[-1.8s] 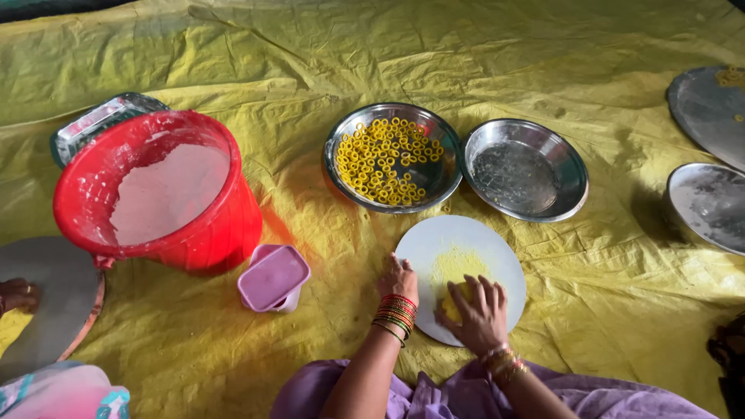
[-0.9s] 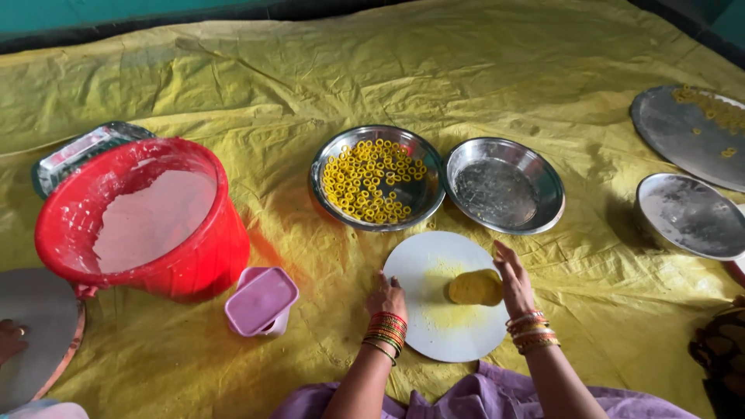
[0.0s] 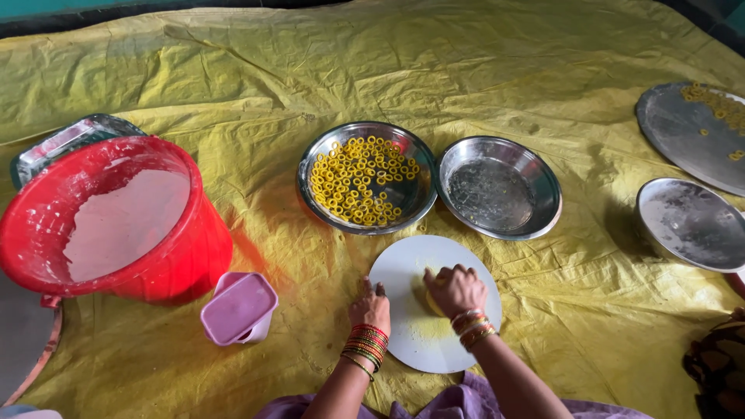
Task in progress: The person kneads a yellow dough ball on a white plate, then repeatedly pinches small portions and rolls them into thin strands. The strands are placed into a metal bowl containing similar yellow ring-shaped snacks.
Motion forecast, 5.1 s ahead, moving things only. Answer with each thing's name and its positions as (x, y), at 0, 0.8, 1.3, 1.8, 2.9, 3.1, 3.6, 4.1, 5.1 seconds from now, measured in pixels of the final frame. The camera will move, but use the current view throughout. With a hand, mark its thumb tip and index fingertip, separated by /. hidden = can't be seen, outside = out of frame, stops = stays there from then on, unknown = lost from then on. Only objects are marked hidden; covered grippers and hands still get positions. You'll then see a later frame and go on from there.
yellow dough ball: (445, 294) (439, 334) (489, 293) (449, 300) (445, 304) (436, 322) (427, 314) (519, 300) (436, 316)
left hand: (369, 308)/(375, 282) (378, 286)/(367, 275) (380, 292)/(377, 279) (380, 312)/(378, 283) (378, 315)/(374, 281) (377, 320)/(385, 280) (380, 304)/(382, 277) (378, 313)/(384, 280) (380, 316)/(384, 280)
right hand: (425, 272)/(441, 284) (456, 320)/(461, 302) (477, 291)/(505, 271) (432, 322)/(447, 284) (410, 322)/(438, 287) (422, 328)/(427, 311) (395, 312)/(421, 286) (558, 289)/(526, 273) (433, 247)/(453, 226)

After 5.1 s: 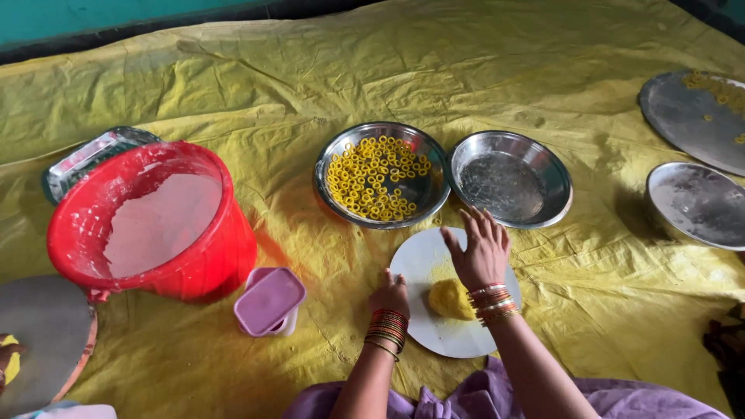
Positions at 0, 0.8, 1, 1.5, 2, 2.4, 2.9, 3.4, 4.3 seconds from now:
yellow dough ball: (452, 299) (674, 234) (572, 280) (445, 284) (527, 248) (652, 256) (453, 293) (505, 280) (449, 293)
left hand: (396, 306)/(398, 272) (394, 294)/(396, 266) (394, 297)/(396, 267) (393, 293)/(394, 267) (392, 287)/(393, 266) (388, 293)/(392, 268) (393, 294)/(393, 264) (394, 289)/(394, 264) (396, 298)/(396, 266)
right hand: (446, 234)/(464, 214) (628, 267)/(673, 248) (487, 280)/(496, 264) (435, 273)/(457, 234) (566, 236)/(530, 227) (552, 267)/(624, 246) (456, 267)/(476, 244) (536, 265)/(515, 258) (453, 285)/(472, 265)

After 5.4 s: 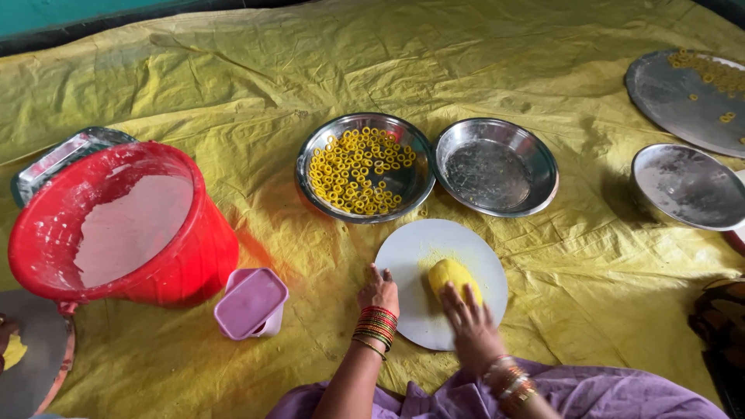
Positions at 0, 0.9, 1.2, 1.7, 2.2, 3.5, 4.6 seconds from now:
yellow dough ball: (454, 284) (452, 262) (450, 251) (456, 296) (440, 267) (442, 311) (455, 192)
left hand: (380, 287)/(378, 265) (387, 283)/(376, 264) (386, 290)/(380, 273) (381, 299)/(387, 267) (386, 294)/(383, 272) (409, 321)/(394, 285) (416, 320)/(401, 281)
right hand: (467, 330)/(438, 285) (399, 256)/(427, 260) (405, 231)/(429, 244) (438, 323)/(445, 295) (414, 258)/(437, 228) (449, 347)/(458, 285) (443, 218)/(465, 177)

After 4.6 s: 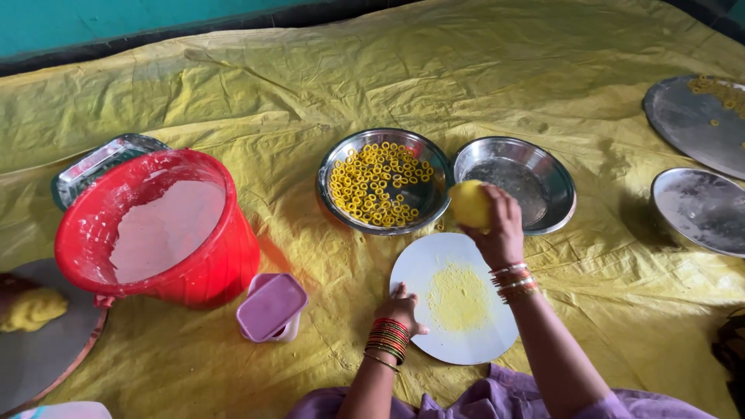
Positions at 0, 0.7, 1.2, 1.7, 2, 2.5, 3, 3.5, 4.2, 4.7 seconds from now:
yellow dough ball: (471, 205) (446, 241) stops
left hand: (426, 332)/(413, 292) (424, 333)/(412, 289) (421, 330)/(408, 292) (414, 325)/(406, 286) (420, 327)/(406, 289) (417, 324)/(404, 289) (413, 324)/(402, 291) (385, 298)/(383, 290) (395, 306)/(392, 299) (393, 307)/(386, 297)
right hand: (460, 231)/(483, 191) (470, 272)/(481, 273) (466, 284)/(464, 277) (459, 279)/(460, 273) (455, 274)/(458, 269) (457, 287)/(456, 280) (449, 301)/(450, 296) (423, 281)/(421, 276) (436, 286)/(430, 280) (480, 285)/(487, 285)

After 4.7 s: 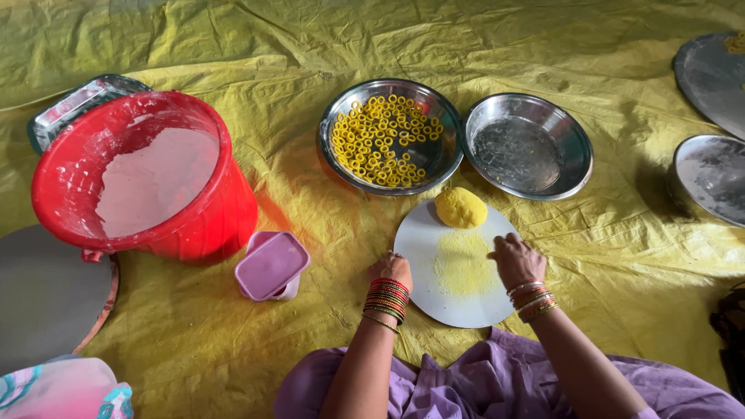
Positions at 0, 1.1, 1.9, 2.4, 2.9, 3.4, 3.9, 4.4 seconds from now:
right hand: (490, 256)/(497, 256) (464, 299)/(472, 305) (498, 269)/(508, 277) (498, 276)/(508, 284) (496, 279)/(508, 286) (493, 272)/(505, 282) (469, 284)/(480, 286) (473, 255)/(482, 260)

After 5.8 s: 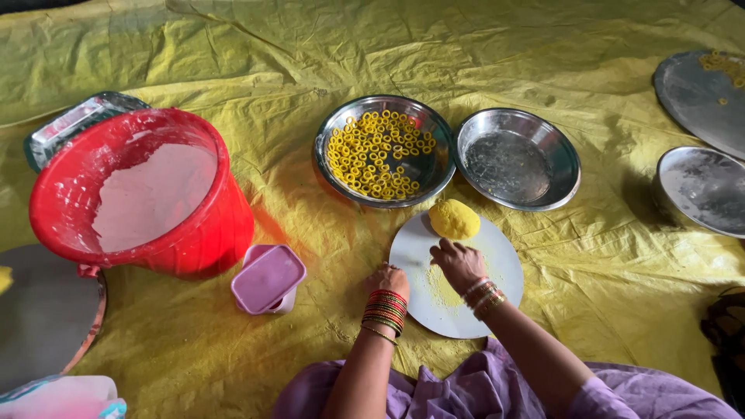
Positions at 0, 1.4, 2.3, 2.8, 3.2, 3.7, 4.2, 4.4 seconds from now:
right hand: (437, 263)/(431, 258) (440, 257)/(439, 250) (433, 265)/(427, 260) (441, 285)/(453, 284) (442, 288)/(452, 290) (457, 220)/(458, 217) (468, 207)/(476, 203) (467, 219)/(478, 217)

